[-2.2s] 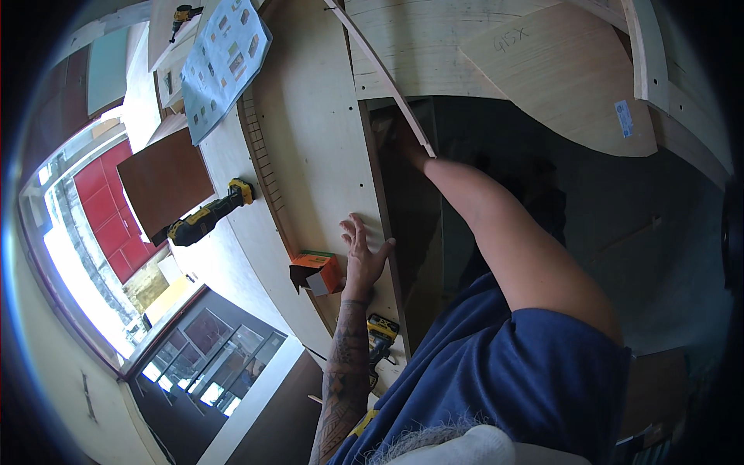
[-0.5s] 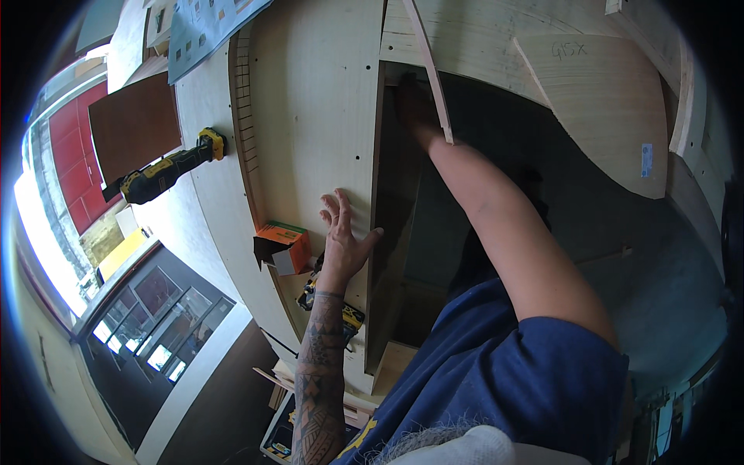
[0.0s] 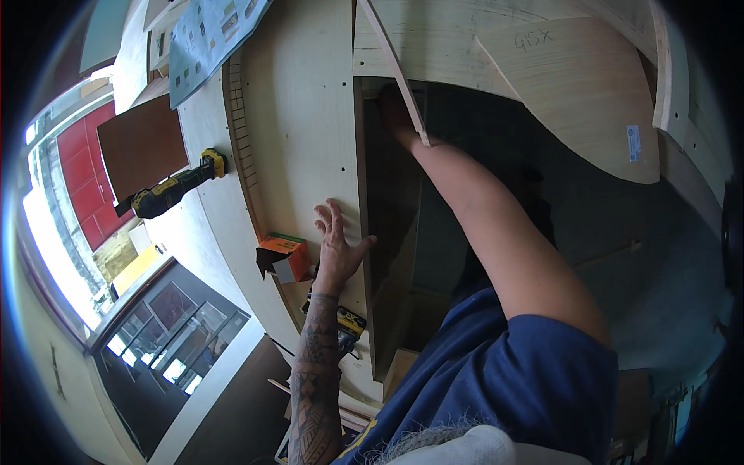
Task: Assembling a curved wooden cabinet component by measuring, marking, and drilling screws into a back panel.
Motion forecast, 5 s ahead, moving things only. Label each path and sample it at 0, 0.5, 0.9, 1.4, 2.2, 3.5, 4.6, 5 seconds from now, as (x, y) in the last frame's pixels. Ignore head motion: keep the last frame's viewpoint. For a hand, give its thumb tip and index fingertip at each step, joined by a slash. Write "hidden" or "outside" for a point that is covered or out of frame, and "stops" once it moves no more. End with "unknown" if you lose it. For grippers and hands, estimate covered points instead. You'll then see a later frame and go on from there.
yellow and black impact driver with long bit: (346, 332) (346, 332) (346, 332) (346, 332) (346, 332) (346, 332) (356, 350) (355, 356)
left hand: (373, 235)/(328, 196) (369, 242)/(324, 208) (375, 241)/(332, 216) (395, 252)/(345, 247) (398, 257)/(349, 251) (397, 335)/(389, 335) (348, 353)/(336, 350) (322, 397)/(327, 379)
right hand: (376, 98)/(386, 89) (421, 230)/(430, 214) (467, 209)/(465, 184) (561, 198)/(549, 161) (573, 231)/(562, 204) (401, 140)/(343, 123) (387, 108)/(333, 107) (380, 107)/(330, 107)

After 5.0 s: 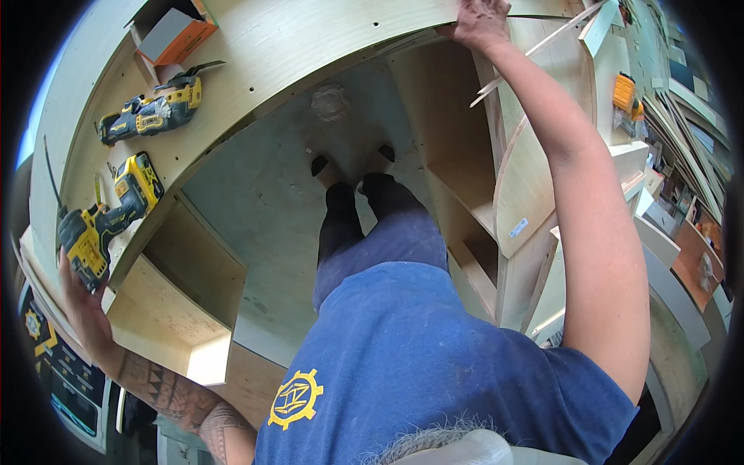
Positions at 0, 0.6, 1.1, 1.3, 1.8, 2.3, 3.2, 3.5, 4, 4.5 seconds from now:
yellow and black impact driver with long bit: (106, 223) (233, 279) (351, 116) (352, 78) (358, 75) (360, 74) (343, 57) (348, 48) (342, 54) (372, 69)
left hand: (52, 280)/(65, 242) (229, 310)/(222, 298) (349, 123)/(348, 122) (353, 73)/(351, 73) (358, 70)/(361, 72) (361, 71)/(361, 73) (346, 57)/(346, 53) (338, 29)/(335, 29) (339, 47)/(343, 44) (373, 65)/(374, 66)
right hand: (467, 22)/outside (473, 27)/outside (472, 28)/outside (475, 28)/outside (474, 23)/outside (469, 24)/outside (466, 26)/(466, 8) (472, 28)/(470, 22) (467, 23)/(464, 19) (467, 27)/(460, 5)

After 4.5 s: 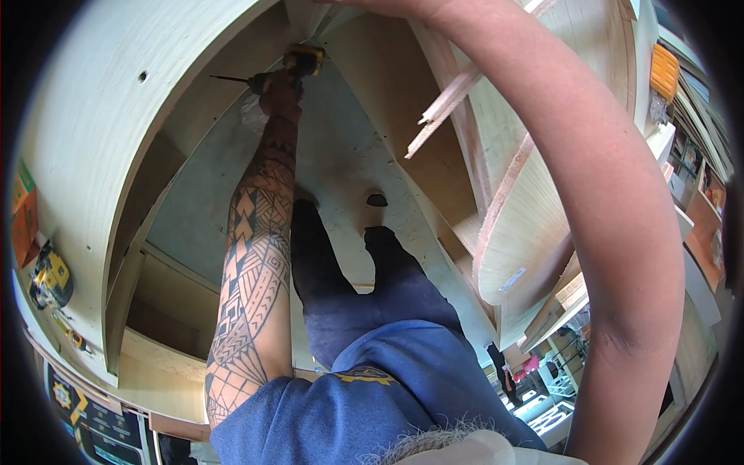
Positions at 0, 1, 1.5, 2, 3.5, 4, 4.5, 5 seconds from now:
yellow and black impact driver with long bit: (285, 71) (298, 54) (300, 66) (296, 168) hidden (170, 419) (300, 386) (282, 386)
left hand: (283, 66)/(286, 65) (302, 50)/(299, 54) (305, 63)/(299, 67) (306, 182)/(280, 176) unknown

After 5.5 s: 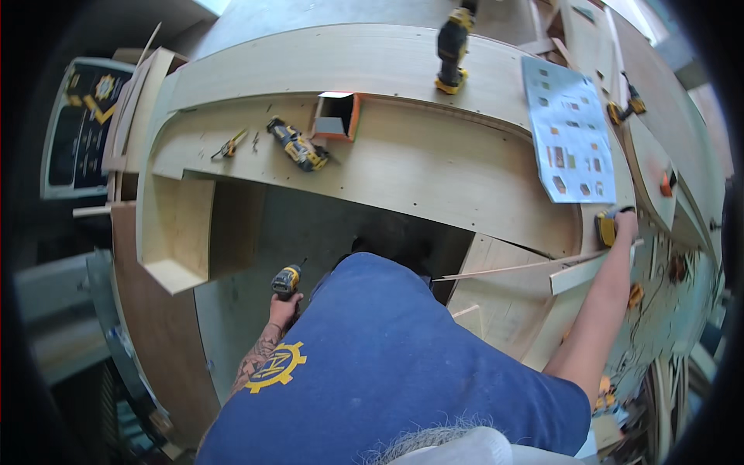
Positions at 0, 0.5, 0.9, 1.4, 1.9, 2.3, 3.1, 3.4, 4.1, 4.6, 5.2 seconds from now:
yellow and black impact driver with long bit: (286, 281) (289, 279) (355, 196) (361, 189) (362, 190) (364, 190) (372, 183) stops
handful of dark screws: hidden hidden hidden hidden hidden hidden (583, 269) (482, 236) (410, 207) (388, 238) (388, 243)
small cluster of dark screws: (255, 142) (255, 142) (255, 142) (255, 142) (255, 142) (255, 142) (255, 142) (247, 141) (229, 138) (230, 158) (230, 158)
left hand: (301, 291)/(295, 292) (307, 284)/(301, 275) (371, 202)/(364, 195) (375, 192)/(371, 189) (377, 194)/(372, 191) (378, 193)/(373, 190) (257, 178)/(252, 160) (243, 157)/(247, 137) (247, 145)/(245, 135) (250, 145)/(249, 139) (257, 113)/(257, 112)
right hand: (620, 209)/(624, 212) (617, 205)/(619, 206) (619, 211)/(619, 210) (623, 209)/(623, 210) (622, 218)/(622, 218) (622, 223)/(624, 223) (599, 262)/(596, 259) (497, 226)/(493, 224) (413, 199)/(413, 194) (395, 228)/(394, 227) (397, 230)/(394, 229)

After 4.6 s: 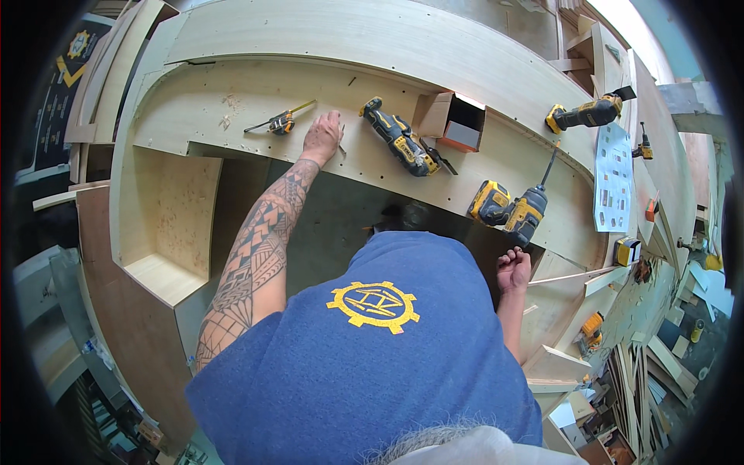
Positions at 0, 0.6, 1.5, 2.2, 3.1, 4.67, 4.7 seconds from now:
yellow and black impact driver with long bit: (513, 210) (513, 210) (513, 210) (513, 210) (514, 184) (423, 209) (422, 209)
handful of dark screws: (510, 257) (511, 261) (501, 260) (499, 273) hidden (463, 211) (464, 210)
small cluster of dark screws: (342, 150) (342, 150) (362, 131) hidden hidden hidden hidden
left hand: (340, 122)/(337, 113) (347, 80)/(344, 78) (351, 130)/(347, 112) (413, 93)/(405, 91) (532, 214)/(532, 200) (441, 204)/(440, 210) (440, 204)/(439, 210)
right hand: (518, 248)/(518, 247) (522, 251)/(519, 250) (508, 251)/(505, 247) (502, 272)/(502, 272) (501, 272)/(494, 273) (467, 209)/(462, 207) (466, 209)/(461, 207)

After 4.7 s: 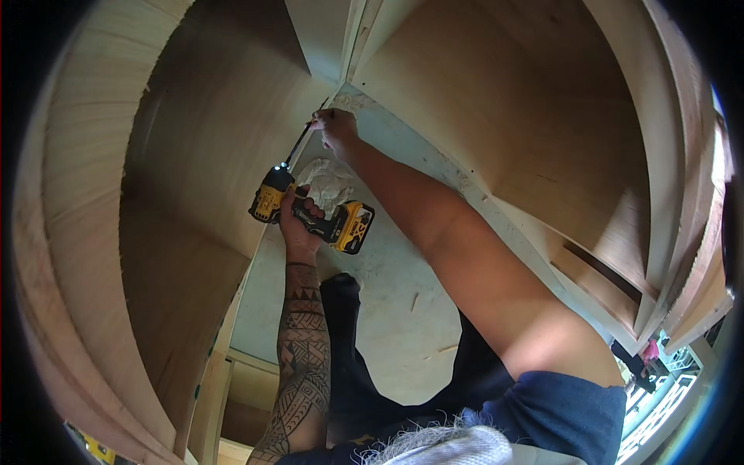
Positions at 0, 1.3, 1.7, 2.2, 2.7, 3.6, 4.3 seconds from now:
handful of dark screws: (320, 109) (321, 108) (330, 104) (343, 99) (357, 93) (411, 174) hidden
right hand: (317, 107)/(314, 114) (311, 109)/(313, 110) (335, 84)/(343, 75) (327, 82)/(332, 79) (328, 89)/(331, 90) (402, 168)/(397, 169) (419, 295)/(411, 295)

